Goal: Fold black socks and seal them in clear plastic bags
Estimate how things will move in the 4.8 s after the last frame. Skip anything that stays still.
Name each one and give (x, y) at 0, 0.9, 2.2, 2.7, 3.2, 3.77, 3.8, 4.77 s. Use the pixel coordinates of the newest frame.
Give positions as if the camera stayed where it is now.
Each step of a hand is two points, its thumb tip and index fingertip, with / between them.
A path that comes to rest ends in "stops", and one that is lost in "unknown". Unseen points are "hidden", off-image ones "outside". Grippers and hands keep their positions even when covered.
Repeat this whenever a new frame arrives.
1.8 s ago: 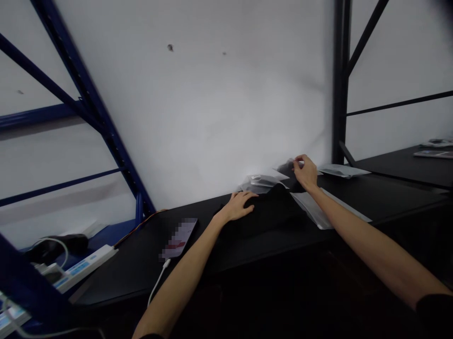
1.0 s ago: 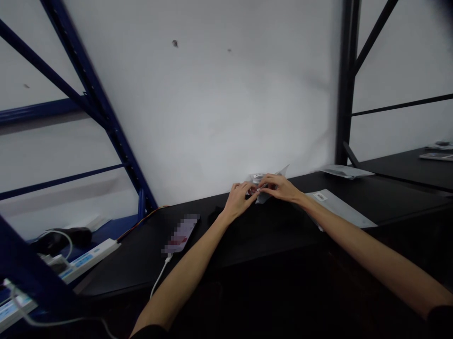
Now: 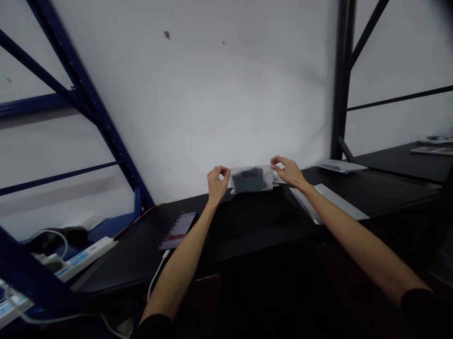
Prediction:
clear plastic bag: (251, 179) (256, 186) (260, 181) (257, 180) (291, 166) (314, 200) stops
black fabric garment: (248, 182) (253, 190) (250, 181) (237, 167) (238, 176) (255, 193) (256, 193) (246, 182)
left hand: (230, 170)/(229, 174) (247, 182)/(251, 180) (248, 182)/(252, 178) (221, 168)/(223, 163) (223, 174)/(224, 173) (251, 191)/(252, 192) (251, 191)/(252, 192) unknown
right hand: (272, 166)/(271, 165) (268, 170)/(270, 169) (266, 184)/(265, 175) (269, 174)/(272, 176) (300, 166)/(296, 167) (307, 203)/(307, 205) (305, 201)/(306, 204) (266, 178)/(279, 187)

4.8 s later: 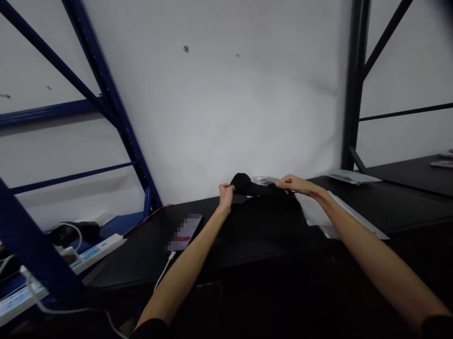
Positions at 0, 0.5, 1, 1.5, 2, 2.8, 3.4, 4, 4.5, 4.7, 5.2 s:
black fabric garment: (255, 188) (264, 204) (261, 206) (263, 203) (263, 203) (267, 198) (266, 195) (259, 184) (257, 201) (262, 210) (261, 211)
right hand: (275, 186)/(288, 195) (276, 187)/(274, 190) (281, 203)/(272, 195) (283, 190)/(279, 188) (281, 189)/(277, 185) (282, 178)/(278, 173) (283, 172)/(282, 171) (284, 165)/(288, 166) (287, 176)/(286, 182) (285, 191)/(285, 202) (273, 205)/(267, 198)

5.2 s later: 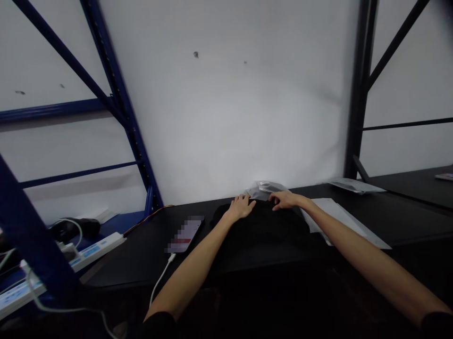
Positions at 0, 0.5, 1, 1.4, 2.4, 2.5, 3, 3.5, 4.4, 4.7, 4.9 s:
black fabric garment: hidden hidden hidden (269, 188) (263, 193) (263, 193) (263, 197) (264, 194) (266, 191) (261, 193) (260, 193)
left hand: (255, 202)/(250, 198) (247, 200)/(248, 192) (275, 220)/(274, 211) (273, 215)/(275, 212) (253, 192)/(254, 191) (254, 192)/(254, 192) (258, 196)/(257, 197) (253, 192)/(253, 194) (255, 191)/(257, 188) (259, 194)/(261, 189) (264, 198)/(260, 185)
right hand: (274, 209)/(268, 202) (280, 186)/(276, 185) (275, 209)/(272, 207) (276, 193)/(276, 187) (269, 186)/(268, 185) (268, 187)/(266, 186) (261, 195)/(258, 194) (273, 184)/(271, 183) (279, 188)/(279, 186) (271, 191)/(271, 190) (270, 190)/(271, 190)

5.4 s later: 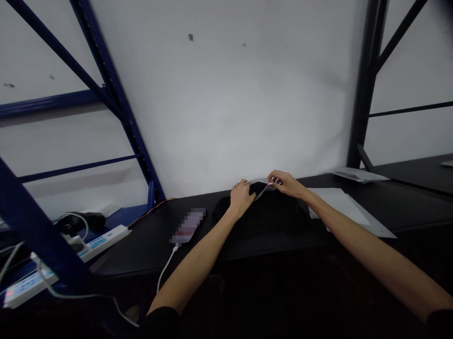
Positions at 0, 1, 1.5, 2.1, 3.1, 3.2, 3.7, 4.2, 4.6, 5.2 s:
clear plastic bag: (265, 186) (278, 174) (333, 206) stops
black fabric garment: (258, 189) (263, 176) (259, 176) (262, 177) (263, 198) (267, 200) (261, 199) (260, 200) (262, 197) (260, 183)
left hand: (254, 193)/(254, 187) (257, 183)/(255, 174) (252, 179)/(250, 177) (255, 184)/(253, 175) (246, 187)/(243, 180) (256, 189)/(253, 182) (234, 186)/(238, 178) (239, 196)/(239, 187) (236, 196)/(239, 187) (227, 174)/(229, 172)
right hand: (269, 184)/(269, 184) (284, 168)/(276, 161) (327, 191)/(315, 190) (279, 178)/(276, 180) (284, 195)/(277, 191) (280, 195)/(276, 191) (284, 194)/(279, 189) (288, 189)/(285, 188) (287, 180)/(285, 179) (285, 164)/(286, 165)

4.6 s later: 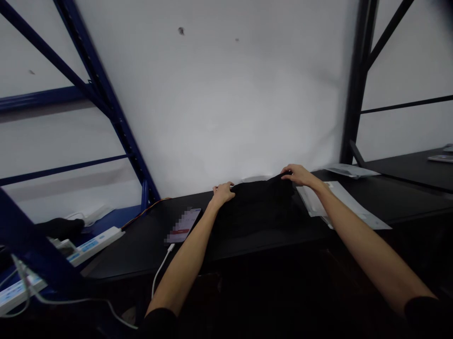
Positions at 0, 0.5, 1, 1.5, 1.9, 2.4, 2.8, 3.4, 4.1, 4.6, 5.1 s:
black fabric garment: (258, 195) (255, 181) (253, 192) (259, 197) (263, 202) stops
clear plastic bag: (256, 179) (256, 179) (256, 179) (256, 179) (261, 179) (263, 180) (269, 174) (270, 165) (260, 178) stops
black fabric garment: hidden hidden hidden hidden hidden (262, 180) (268, 174) (269, 159) (259, 180) stops
left hand: (232, 194)/(234, 185) (222, 173)/(224, 170) (216, 200)/(221, 199) (244, 193)/(248, 191) (254, 192)/(254, 184) (256, 194)/(261, 189) (264, 196)/(260, 189) (256, 178)/(254, 167) (253, 173)/(251, 174) (254, 173)/(257, 174) (256, 175)/(256, 176)
right hand: (282, 177)/(280, 177) (280, 161)/(281, 162) (285, 179)/(287, 183) (268, 175)/(267, 176) (272, 179)/(277, 178) (272, 179)/(273, 173) (283, 171)/(280, 163) (287, 159)/(286, 152) (260, 169)/(259, 167) (258, 173)/(257, 173) (260, 175)/(260, 175)

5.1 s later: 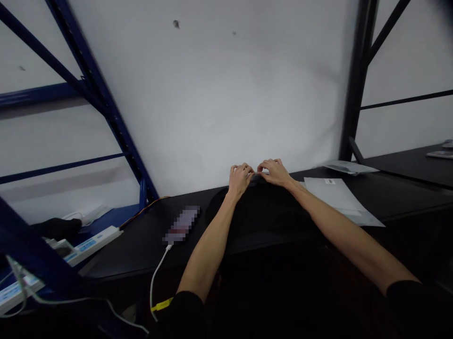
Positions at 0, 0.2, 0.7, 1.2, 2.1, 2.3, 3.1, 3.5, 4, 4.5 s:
clear plastic bag: (256, 177) (256, 177) (255, 175) (258, 177) (257, 177) (256, 171) (277, 157) (334, 197) (336, 200) (342, 197)
black fabric garment: (256, 178) (255, 178) (250, 176) (253, 178) (250, 178) (246, 172) (236, 152) (238, 162) (241, 166) (255, 168)
left hand: (254, 173)/(254, 174) (249, 170)/(250, 171) (238, 166)/(237, 168) (248, 172)/(253, 171) (248, 182)/(247, 183) (248, 176)/(248, 175) (231, 159)/(234, 156) (233, 164)/(233, 165) (236, 166)/(236, 166) (258, 176)/(255, 167)
right hand: (259, 173)/(259, 172) (265, 170)/(264, 170) (276, 167)/(276, 167) (269, 169)/(270, 170) (262, 171)/(260, 168) (260, 174)/(260, 168) (294, 150)/(286, 144) (323, 192)/(315, 191) (312, 196)/(318, 199) (254, 162)/(252, 168)

